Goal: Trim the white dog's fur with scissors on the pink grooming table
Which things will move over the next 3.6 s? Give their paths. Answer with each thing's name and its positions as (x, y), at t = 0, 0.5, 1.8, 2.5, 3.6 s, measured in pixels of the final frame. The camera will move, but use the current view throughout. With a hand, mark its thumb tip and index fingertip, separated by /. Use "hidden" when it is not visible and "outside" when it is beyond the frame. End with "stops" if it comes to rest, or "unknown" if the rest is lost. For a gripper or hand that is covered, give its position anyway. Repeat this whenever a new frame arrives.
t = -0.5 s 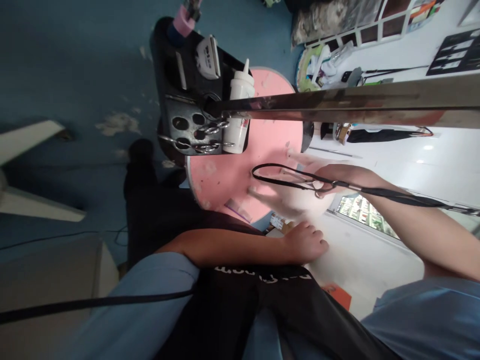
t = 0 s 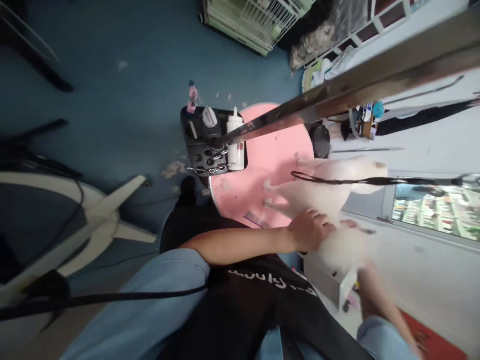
white fluffy dog: (326, 188) (343, 195) (333, 193) (334, 195) (341, 211)
metal grooming scissors: hidden hidden (289, 213) (272, 230) (275, 222)
purple metal comb: (256, 220) (263, 229) (311, 218) (294, 230) (299, 232)
left hand: (328, 236)/(326, 231) (313, 197)/(316, 194) (314, 184)/(302, 168) (322, 182)/(312, 168) (352, 214)/(347, 203)

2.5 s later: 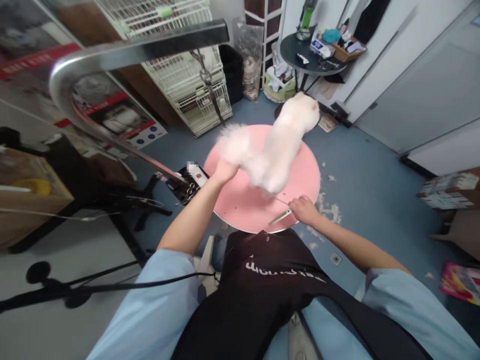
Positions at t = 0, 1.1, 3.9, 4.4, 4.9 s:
white fluffy dog: (281, 148) (275, 156) stops
metal grooming scissors: (284, 215) (276, 206) (270, 188) (268, 193) (264, 189)
purple metal comb: (282, 201) (278, 199) (266, 225) stops
left hand: (242, 153)/(243, 148) (277, 151)/(280, 146) (289, 141)/(291, 133) (286, 144)/(294, 134) (282, 144)/(289, 134)
right hand: (292, 208)/(291, 210) (288, 200)/(287, 202) (255, 196)/(263, 191) (253, 195)/(262, 194) (250, 192)/(258, 189)

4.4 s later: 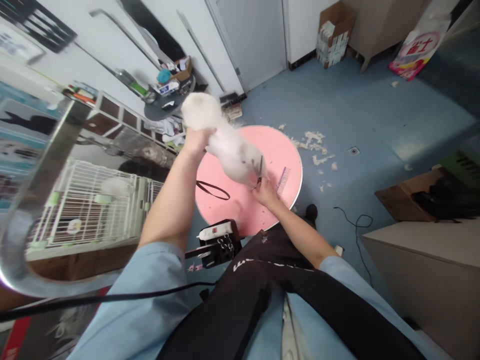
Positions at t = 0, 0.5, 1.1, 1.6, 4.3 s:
metal grooming scissors: (259, 173) (255, 175) (255, 176) (257, 176) (257, 156)
right hand: (255, 187)/(258, 179) (251, 189)/(252, 181) (254, 187)/(257, 180) (255, 188)/(258, 181) (275, 160)/(275, 161)

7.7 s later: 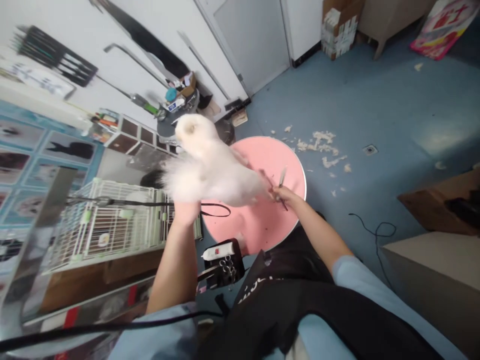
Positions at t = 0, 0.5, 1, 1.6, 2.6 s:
metal grooming scissors: (281, 183) (291, 167) (267, 167) (283, 146) (268, 167)
purple metal comb: (280, 195) (278, 175) (268, 185) (270, 160) (271, 180)
left hand: (202, 188)/(198, 177) (201, 194)/(195, 182) (199, 199)/(191, 187) (202, 206)/(195, 197) (201, 218)/(194, 222)
right hand: (269, 186)/(272, 189) (272, 175)/(276, 179) (258, 176)/(266, 181) (265, 162)/(273, 168) (270, 181)/(277, 180)

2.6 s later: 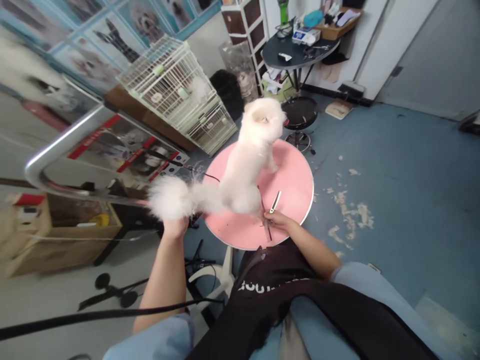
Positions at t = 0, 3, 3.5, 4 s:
white fluffy dog: (249, 162) (245, 167) (236, 173) (227, 180)
metal grooming scissors: (275, 203) (274, 158) (280, 152) (253, 168)
left hand: (182, 200)/(182, 189) (202, 207)/(202, 195) unknown
right hand: (262, 214)/(268, 219) (272, 177)/(271, 170) (280, 168)/(279, 162) (267, 170)/(264, 163)

